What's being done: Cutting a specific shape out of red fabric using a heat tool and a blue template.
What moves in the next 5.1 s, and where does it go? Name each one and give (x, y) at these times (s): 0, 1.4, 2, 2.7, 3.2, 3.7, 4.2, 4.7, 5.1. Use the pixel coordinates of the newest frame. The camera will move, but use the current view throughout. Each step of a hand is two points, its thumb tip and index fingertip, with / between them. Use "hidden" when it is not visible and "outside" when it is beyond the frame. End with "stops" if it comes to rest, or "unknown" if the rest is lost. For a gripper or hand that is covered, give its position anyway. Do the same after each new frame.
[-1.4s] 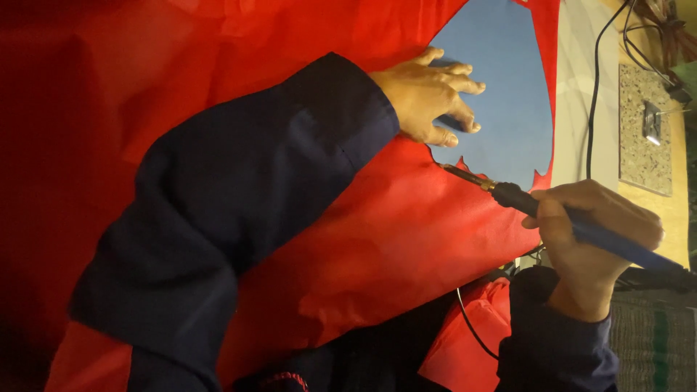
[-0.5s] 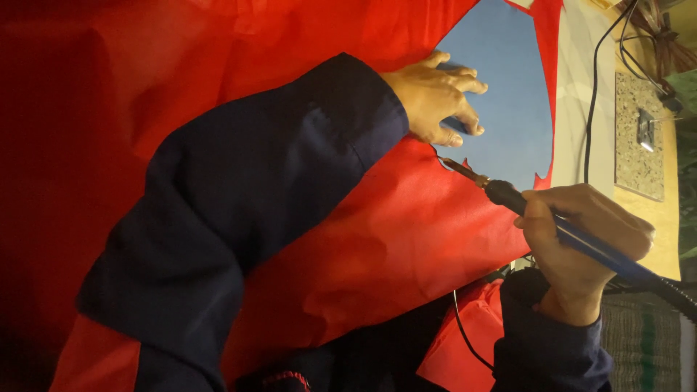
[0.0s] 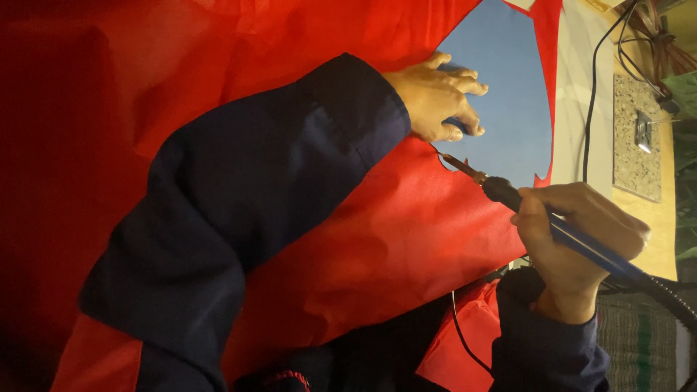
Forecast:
blue-handled soldering iron: (547, 221) (537, 210) (532, 205) (531, 198) (600, 253) (611, 262) (540, 224) (530, 220) (528, 215)
left hand: (458, 137)/(477, 136) (453, 112)/(473, 123) (454, 118)/(472, 96) (454, 119)/(471, 99) (454, 112)/(471, 99) (446, 116)/(465, 108) (443, 110)/(460, 100) (443, 112)/(464, 102) (443, 115)/(456, 90)
right hand: (531, 183)/(522, 211) (520, 175)/(512, 202) (516, 167)/(510, 186) (516, 159)/(506, 182) (585, 223)/(570, 229) (601, 228)/(584, 232) (530, 186)/(517, 202) (513, 185)/(510, 198) (512, 180)/(505, 195)

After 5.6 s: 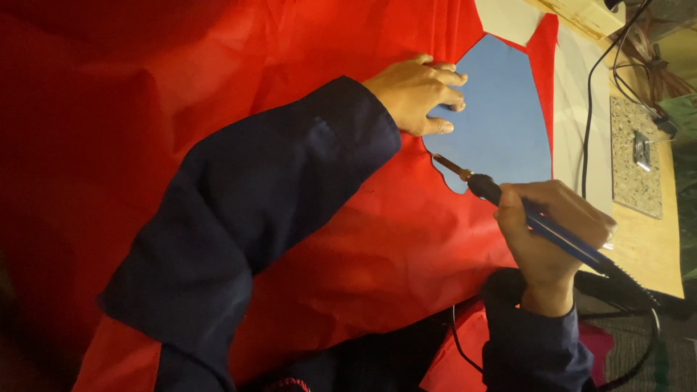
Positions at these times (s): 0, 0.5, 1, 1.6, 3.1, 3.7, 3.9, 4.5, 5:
blue-handled soldering iron: (524, 216) (520, 209) (510, 203) (515, 205) (520, 207) (513, 194) (511, 190) (508, 179) (507, 175)
left hand: (449, 131)/(459, 110) (446, 120)/(460, 108) (448, 122)/(461, 110) (448, 121)/(461, 110) (448, 122)/(462, 110) (438, 104)/(462, 111) (438, 103)/(463, 110) (432, 106)/(463, 110) (423, 100)/(464, 110)
right hand: (511, 180)/(506, 198) (506, 176)/(501, 190) (496, 169)/(494, 183) (499, 172)/(496, 187) (502, 173)/(499, 189) (499, 163)/(493, 177) (495, 159)/(493, 175) (494, 147)/(487, 164) (493, 145)/(489, 160)

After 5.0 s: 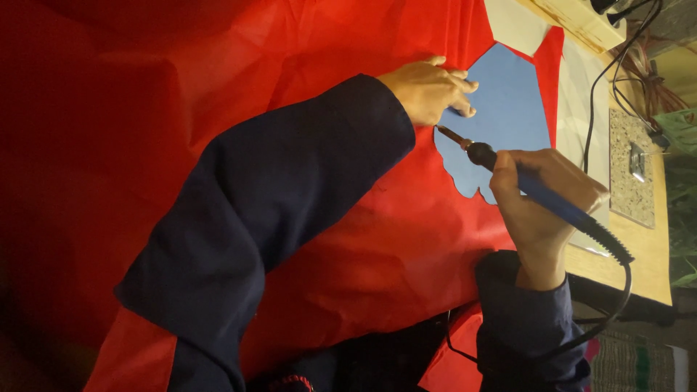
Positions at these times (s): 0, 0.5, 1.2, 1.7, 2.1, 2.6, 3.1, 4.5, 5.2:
blue-handled soldering iron: (519, 181) (522, 184) (639, 177) (577, 168) (540, 152) (527, 144) (524, 142) (526, 164) (527, 156)
left hand: (432, 104)/(472, 115) (432, 103)/(471, 115) (445, 144)/(469, 95) (444, 150)/(467, 94) (448, 151)/(466, 81) (447, 156)/(468, 80) (445, 158)/(469, 79) stops
right hand: (507, 151)/(502, 166) (511, 156)/(508, 169) (632, 147)/(620, 156) (566, 136)/(557, 145) (531, 125)/(519, 141) (517, 116)/(507, 132) (513, 115)/(503, 131) (514, 135)/(502, 153) (515, 128)/(501, 148)

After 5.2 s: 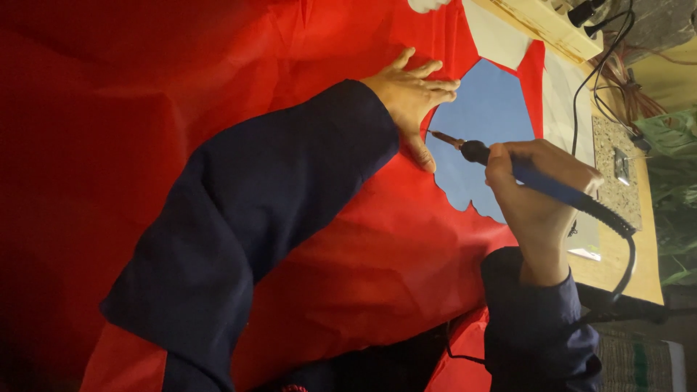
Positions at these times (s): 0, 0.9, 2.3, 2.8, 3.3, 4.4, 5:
blue-handled soldering iron: (516, 171) (515, 149) (519, 137) (522, 133) (524, 127) (531, 118) (535, 112)
left hand: (432, 175)/(456, 93) (434, 176)/(459, 84) (438, 164)/(456, 80) (438, 164)/(455, 77) (438, 163)/(454, 77) (435, 165)/(452, 108) (435, 164)/(452, 111)
right hand: (503, 144)/(491, 163) (502, 124)/(493, 142) (507, 112)/(501, 123) (510, 107)/(505, 118) (512, 103)/(506, 115) (521, 92)/(512, 106) (526, 90)/(517, 103)

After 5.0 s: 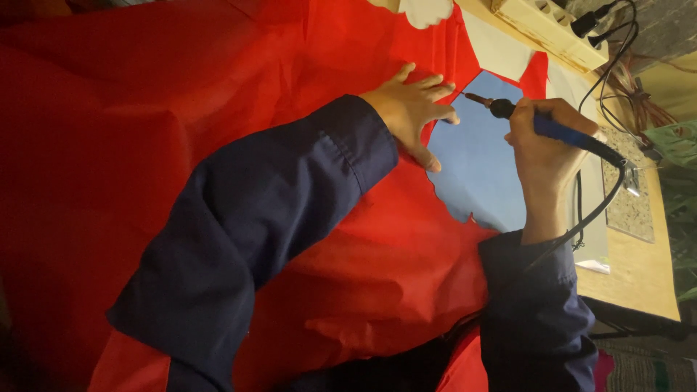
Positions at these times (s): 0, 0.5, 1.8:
blue-handled soldering iron: (536, 123) (538, 119) (522, 132)
left hand: (437, 175)/(454, 122) (437, 175)/(454, 122) (439, 175)/(455, 90)
right hand: (527, 101)/(518, 115) (530, 96)/(521, 110) (511, 110)/(503, 121)

